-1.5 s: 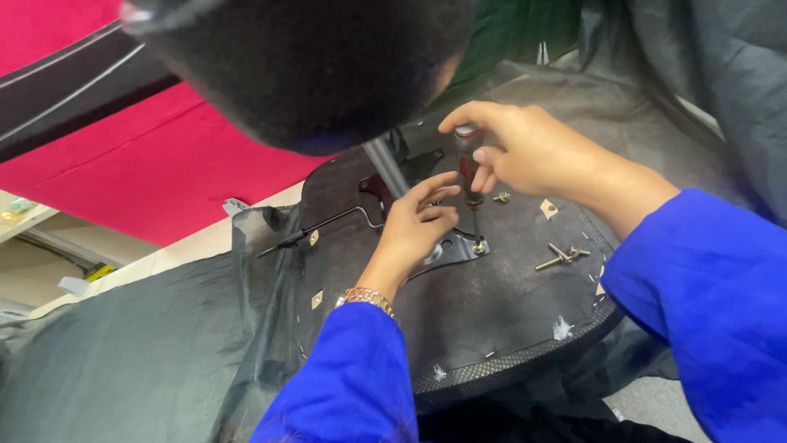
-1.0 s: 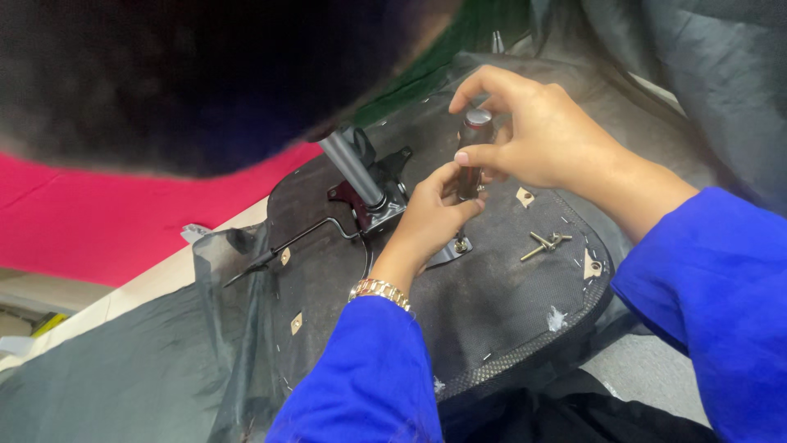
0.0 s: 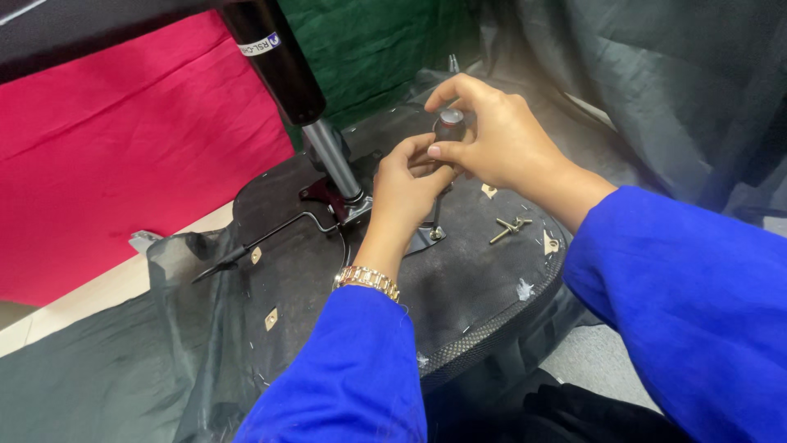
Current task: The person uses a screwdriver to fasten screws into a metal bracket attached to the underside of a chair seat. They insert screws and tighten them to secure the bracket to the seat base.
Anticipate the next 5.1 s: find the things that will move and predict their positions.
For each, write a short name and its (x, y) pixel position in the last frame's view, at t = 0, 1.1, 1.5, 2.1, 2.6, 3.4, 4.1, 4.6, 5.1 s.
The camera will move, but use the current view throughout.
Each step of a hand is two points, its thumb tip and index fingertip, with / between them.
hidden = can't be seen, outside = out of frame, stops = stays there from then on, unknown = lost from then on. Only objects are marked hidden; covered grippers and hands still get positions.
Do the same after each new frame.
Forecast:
black and red screwdriver: (446, 154) (442, 148) (446, 160) (445, 138) (442, 136) (421, 155) (424, 166) (426, 172) (428, 176)
brass bracket screw: (437, 234) (460, 224) (460, 223) (461, 212) (460, 207) (456, 214) (460, 221) (458, 224) (465, 225)
left hand: (457, 167)/(436, 140) (462, 162)/(436, 139) (460, 171)/(444, 151) (459, 162)/(460, 148) (457, 171)/(456, 154) (447, 174)/(436, 155) (445, 170)/(426, 155) (445, 177)/(419, 162) (441, 183)/(420, 176)
right hand: (438, 152)/(436, 115) (446, 145)/(424, 124) (436, 149)/(436, 124) (448, 137)/(433, 109) (445, 133)/(432, 112) (420, 150)/(414, 123) (410, 141)/(404, 128) (414, 142)/(405, 129) (422, 153)/(410, 135)

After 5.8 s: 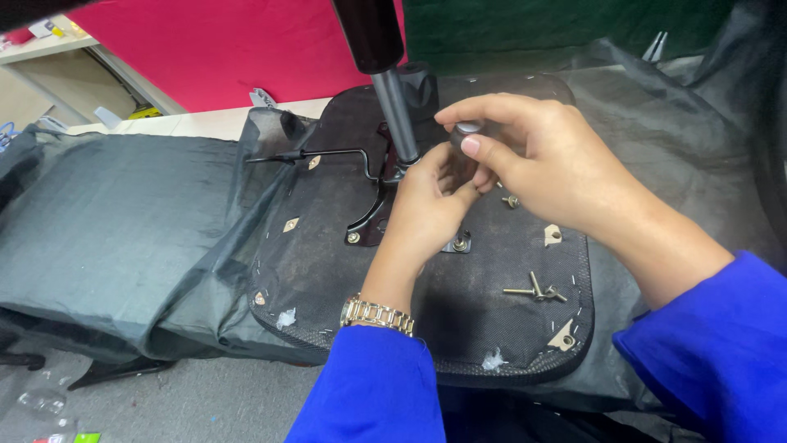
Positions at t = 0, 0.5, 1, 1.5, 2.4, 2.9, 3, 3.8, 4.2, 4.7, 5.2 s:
black and red screwdriver: (464, 169) (453, 169) (446, 166) (451, 161) (459, 175) (449, 175) (449, 173) (449, 179) (443, 183) (448, 183) (462, 183)
left hand: (485, 179)/(483, 157) (481, 177)/(476, 164) (473, 179)/(471, 160) (479, 173)/(476, 158) (463, 167)/(459, 133) (463, 169)/(461, 137) (463, 164)/(460, 142) (468, 173)/(470, 154) (460, 172)/(461, 153) (472, 170)/(469, 159) (475, 167)/(465, 146)
right hand: (457, 151)/(449, 119) (449, 150)/(437, 120) (434, 141)/(424, 114) (438, 134)/(426, 113) (444, 145)/(465, 119) (438, 148)/(454, 126) (434, 141)/(430, 113) (436, 155)/(431, 127) (423, 159)/(407, 132) (431, 157)/(426, 125) (444, 148)/(448, 120)

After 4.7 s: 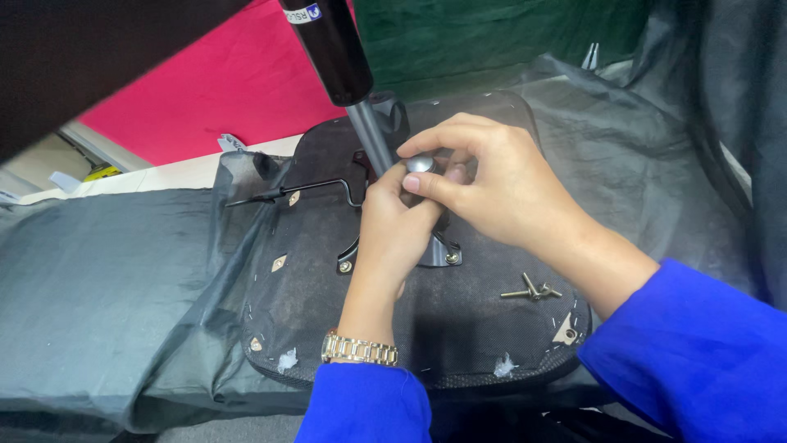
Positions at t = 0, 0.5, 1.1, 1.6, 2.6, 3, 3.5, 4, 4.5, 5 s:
black and red screwdriver: (430, 203) (443, 202) (438, 207) (446, 203) (446, 200) (442, 200) (444, 197) (429, 190) (441, 191) (442, 195)
left hand: (450, 188)/(444, 177) (453, 185)/(439, 166) (459, 193)/(445, 184) (464, 189)/(460, 164) (459, 186)/(459, 164) (458, 190)/(445, 174) (461, 189)/(452, 166) (451, 182)/(444, 173) (453, 184)/(445, 162) (454, 186)/(448, 171)
right hand: (412, 182)/(402, 152) (423, 171)/(422, 145) (432, 179)/(415, 158) (433, 177)/(432, 150) (429, 170)/(436, 144) (431, 171)/(440, 143) (424, 168)/(432, 145) (430, 159)/(411, 141) (426, 165)/(429, 137) (426, 169)/(425, 143)

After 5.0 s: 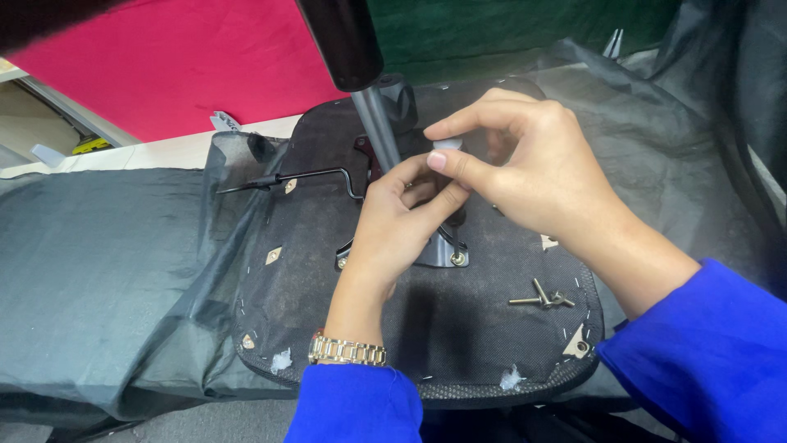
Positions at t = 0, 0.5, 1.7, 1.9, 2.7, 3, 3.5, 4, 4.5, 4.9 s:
left hand: (464, 184)/(458, 166) (462, 188)/(451, 168) (470, 189)/(451, 167) (467, 187)/(451, 170) (469, 183)/(469, 168) (479, 184)/(469, 183) (468, 185)/(461, 174) (469, 208)/(468, 188) (472, 207)/(461, 179) (469, 211)/(470, 184)
right hand: (436, 165)/(435, 136) (436, 165)/(434, 141) (443, 155)/(446, 124) (439, 157)/(432, 125) (445, 145)/(426, 126) (447, 147)/(437, 130) (441, 150)/(420, 132) (444, 165)/(418, 140) (444, 158)/(441, 128) (437, 168)/(420, 149)

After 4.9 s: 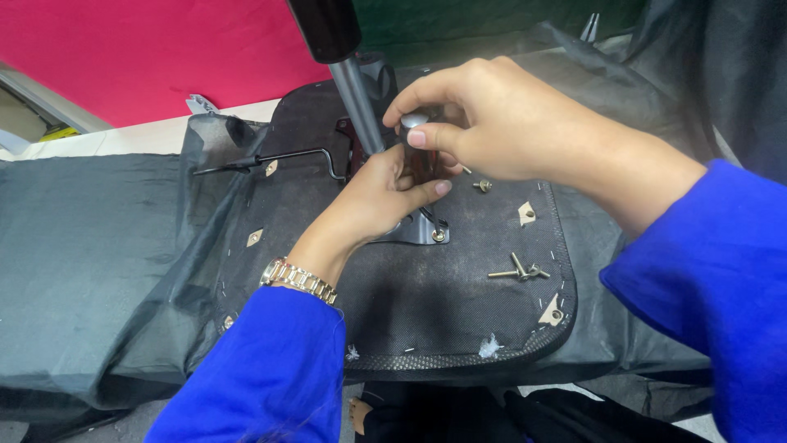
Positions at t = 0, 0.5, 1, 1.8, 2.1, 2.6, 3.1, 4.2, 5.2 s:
black and red screwdriver: (422, 166) (429, 167) (431, 166) (436, 164) (437, 160) (431, 158) (427, 154) (428, 169) (441, 158)
left hand: (445, 186)/(447, 160) (450, 192)/(454, 174) (446, 195)/(456, 174) (463, 175)/(452, 156) (460, 177)/(459, 147) (457, 181)/(454, 152) (453, 173)/(453, 141) (439, 157)/(429, 139) (450, 153)/(451, 134)
right hand: (410, 138)/(393, 120) (411, 136)/(424, 109) (413, 135)/(432, 105) (414, 142)/(434, 110) (426, 136)/(407, 114) (410, 123)/(415, 102) (417, 113)/(405, 95) (421, 126)/(397, 96) (429, 102)/(438, 71)

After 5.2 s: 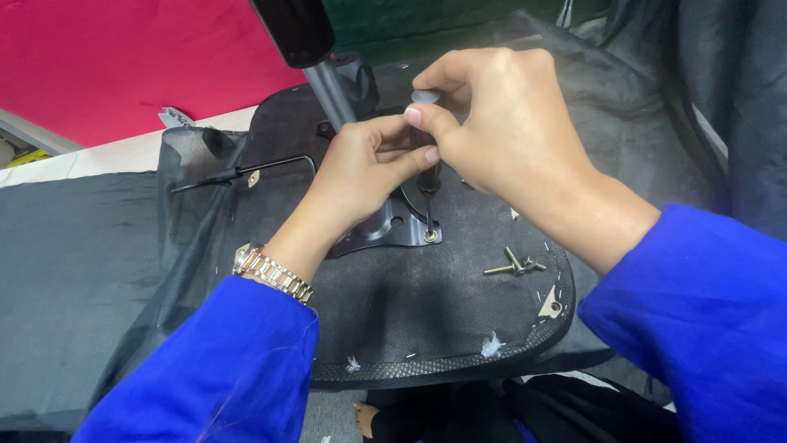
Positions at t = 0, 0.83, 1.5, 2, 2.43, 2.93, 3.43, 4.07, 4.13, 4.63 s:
black and red screwdriver: (428, 162) (424, 183) (406, 177) (411, 170) (414, 165) (560, 128) (612, 208) (521, 220) (524, 213) (579, 227)
brass bracket screw: (432, 235) (433, 242) (432, 236) (434, 241) (438, 244) (439, 250) (439, 250) (439, 250) (439, 250) hidden
long metal screw: (512, 260) (512, 260) (512, 260) (512, 260) (512, 260) (512, 260) (512, 260) (493, 255) (490, 253) (480, 236)
short screw with washer: (534, 263) (534, 263) (534, 263) (534, 263) (534, 263) (534, 263) (534, 263) (504, 234) stops
left hand: (436, 157)/(436, 137) (431, 173)/(425, 156) (419, 170)/(418, 155) (427, 166)/(427, 150) (432, 162)/(426, 137) (465, 230)/(435, 200) (514, 290)/(483, 257) (501, 258)/(494, 251) (498, 253)/(490, 247) (483, 239)/(477, 237)
right hand: (411, 107)/(418, 75) (394, 128)/(403, 103) (384, 134)/(372, 111) (392, 133)/(375, 105) (407, 133)/(400, 101) (580, 67)/(584, 59) (566, 234)/(574, 225) (504, 244)/(505, 227) (507, 237)/(507, 218) (543, 236)/(551, 230)

